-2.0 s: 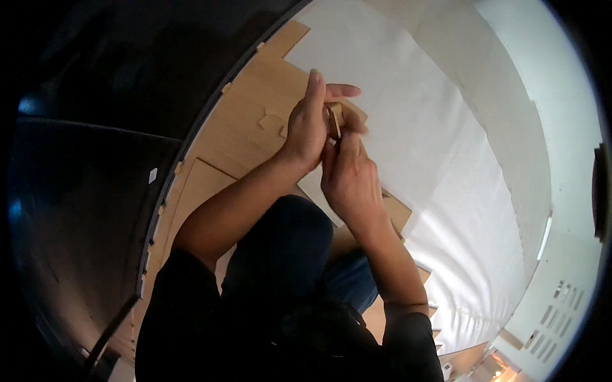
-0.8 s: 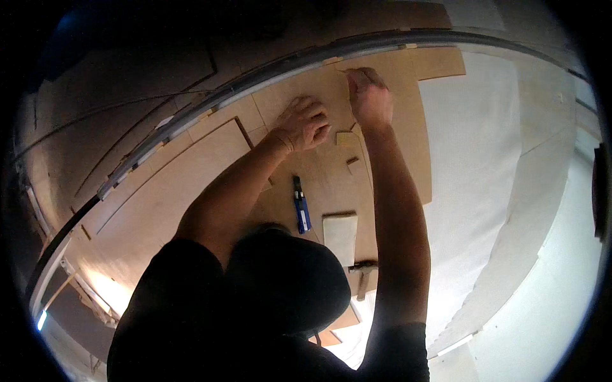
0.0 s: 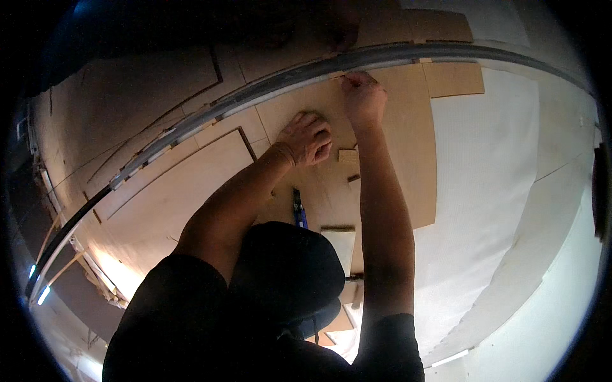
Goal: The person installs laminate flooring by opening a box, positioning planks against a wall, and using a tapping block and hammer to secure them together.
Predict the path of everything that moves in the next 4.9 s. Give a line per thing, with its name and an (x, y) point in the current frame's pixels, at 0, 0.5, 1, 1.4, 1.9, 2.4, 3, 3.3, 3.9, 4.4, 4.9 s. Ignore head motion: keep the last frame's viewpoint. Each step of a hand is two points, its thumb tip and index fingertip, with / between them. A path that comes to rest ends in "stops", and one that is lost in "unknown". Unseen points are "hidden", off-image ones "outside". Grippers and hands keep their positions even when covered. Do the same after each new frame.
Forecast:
claw hammer with wooden handle: (358, 286) (358, 286) (358, 286) (358, 286) (358, 286) (365, 279) (327, 253) (329, 242) (245, 350) (179, 373) outside
white rectangular tapping block: (339, 246) (339, 246) (339, 246) (339, 246) (339, 246) (339, 246) (339, 246) (330, 242) (268, 372) outside outside
small laminate spacer piece: (340, 76) (341, 77) (342, 75) (345, 72) (328, 64) (328, 64) hidden hidden hidden hidden hidden
left hand: (326, 146)/(325, 140) (325, 146)/(324, 140) (324, 145)/(324, 139) (323, 144)/(323, 140) (319, 130)/(314, 128) (316, 135)/(318, 127) (268, 234)/(284, 212) (298, 346)/(313, 340) (250, 342)/(251, 334) outside outside
right hand: (345, 80)/(350, 80) (345, 80)/(347, 79) (347, 80)/(345, 80) (347, 80)/(346, 80) (410, 254)/(414, 247) (361, 274)/(372, 271) (319, 244)/(326, 239) (329, 223)/(339, 221) (255, 348)/(261, 345) (177, 377)/(172, 370) outside

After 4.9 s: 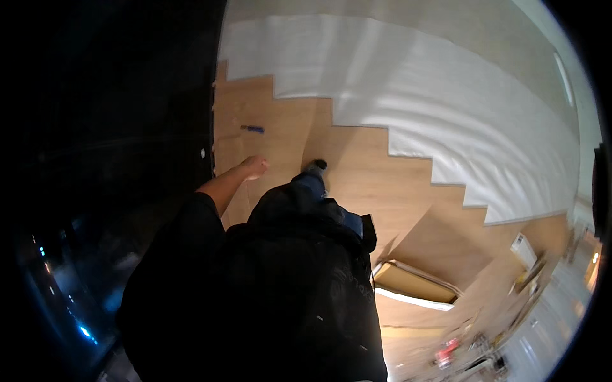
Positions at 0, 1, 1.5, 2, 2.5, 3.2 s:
claw hammer with wooden handle: (298, 277) (262, 158) (243, 219) (229, 230) (263, 182) (394, 158)
white rectangular tapping block: (297, 280) (225, 145) (230, 189) (219, 197) (255, 175) (423, 182)
blue utility knife: (252, 129) (252, 129) (252, 129) (276, 152) (389, 232) (373, 292)
left hand: (262, 170)/(262, 169) (257, 158)/(268, 152) (239, 205)/(236, 205) (221, 213)/(220, 213) (257, 184)/(262, 176) (402, 163)/(402, 159)
right hand: (350, 275)/(357, 277) (265, 165)/(269, 152) (264, 138)/(267, 132) (282, 161)/(285, 157) (386, 236)/(384, 235) (369, 289)/(362, 291)

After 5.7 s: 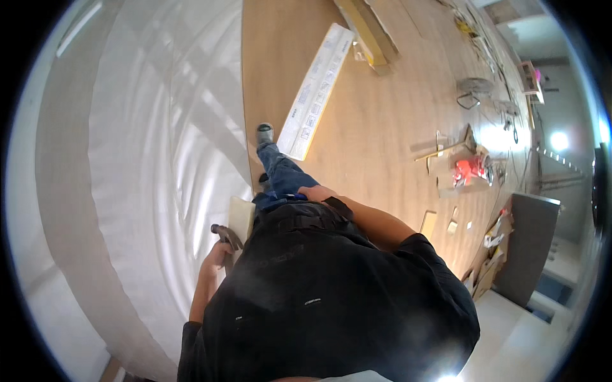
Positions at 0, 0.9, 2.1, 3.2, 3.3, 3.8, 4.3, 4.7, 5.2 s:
claw hammer with wooden handle: (228, 248) (251, 160) (258, 33) (277, 45) stops
white rectangular tapping block: (240, 224) (263, 139) (276, 34) (275, 43) stops
blue utility knife: (295, 197) (313, 116) (322, 59) (315, 14) (319, 15) (336, 18) (331, 31) (331, 63) (332, 109)
left hand: (232, 248)/(239, 239) (253, 168)/(258, 163) (262, 37)/(261, 39) (250, 69)/(249, 70) (251, 75)/(250, 77) (249, 69)/(246, 71) (258, 21)/(256, 19) outside outside
right hand: (304, 200)/(300, 193) (319, 123)/(315, 123) (318, 60)/(321, 64) (319, 15)/(316, 13) (321, 16)/(318, 15) (337, 19)/(339, 19) (328, 33)/(329, 34) (333, 64)/(334, 67) (324, 117)/(326, 118)

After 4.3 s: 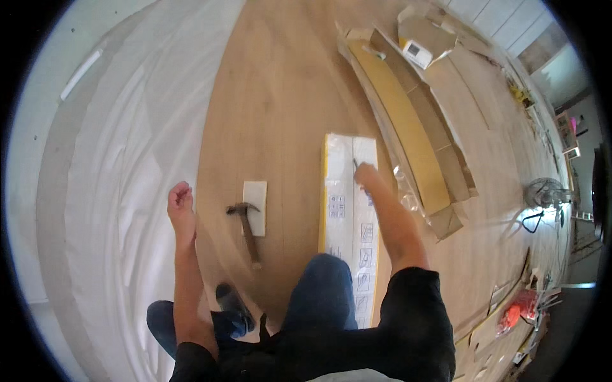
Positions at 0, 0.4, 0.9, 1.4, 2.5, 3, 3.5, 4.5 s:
blue utility knife: (358, 169) (354, 254) (343, 339) outside (361, 346) (338, 290) (353, 343) (312, 1)
right hand: (353, 175)/(354, 175) (357, 259)/(358, 259) (329, 350)/(333, 347) outside (356, 350)/(357, 353) (331, 304)/(339, 300) (348, 342)/(355, 339) (331, 11)/(326, 12)

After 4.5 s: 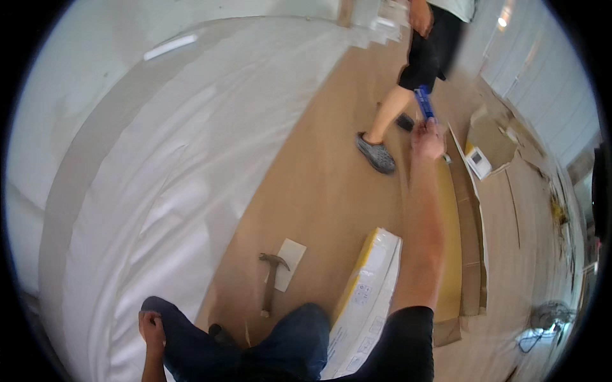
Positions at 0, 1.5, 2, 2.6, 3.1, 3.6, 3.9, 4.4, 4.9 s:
white and yellow flooring box: (363, 306) (363, 306) (365, 313) (365, 313) (369, 321) (354, 324) (351, 325) (345, 335) (362, 326)
left hand: (156, 316)/(158, 316) (173, 282)/(177, 280) (167, 277)/(171, 274) (170, 275)/(173, 272) (172, 276)/(175, 274) (169, 274)/(172, 272) (171, 267)/(175, 266) (192, 267)/(196, 265) (175, 269)/(179, 267)
right hand: (437, 122)/(432, 121) (356, 326)/(367, 331) (357, 326)/(364, 329) (363, 327)/(368, 326) (361, 323)/(368, 324) (300, 293)/(322, 287) (316, 299)/(332, 293) (375, 355)/(390, 345) (389, 357)/(402, 350)

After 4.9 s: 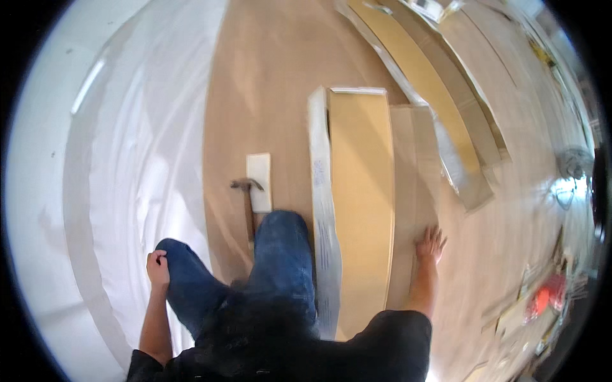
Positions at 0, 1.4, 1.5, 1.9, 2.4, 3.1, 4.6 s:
white and yellow flooring box: (368, 215) (326, 265) (326, 265) (326, 265) (326, 265) (326, 265) hidden
laminate plank with tan underside: (363, 210) (341, 227) (343, 225) (346, 217) (344, 197) (317, 197) (206, 371)
left hand: (160, 255)/(162, 251) (179, 282)/(179, 277) (179, 281)/(179, 276) (177, 282)/(177, 277) (173, 289)/(172, 283) (184, 310)/(182, 305) outside
right hand: (419, 240)/(429, 226) (338, 241)/(367, 234) (323, 247)/(350, 234) (317, 249)/(339, 230) (328, 244)/(345, 225) (319, 197)/(327, 174) (167, 340)/(164, 328)

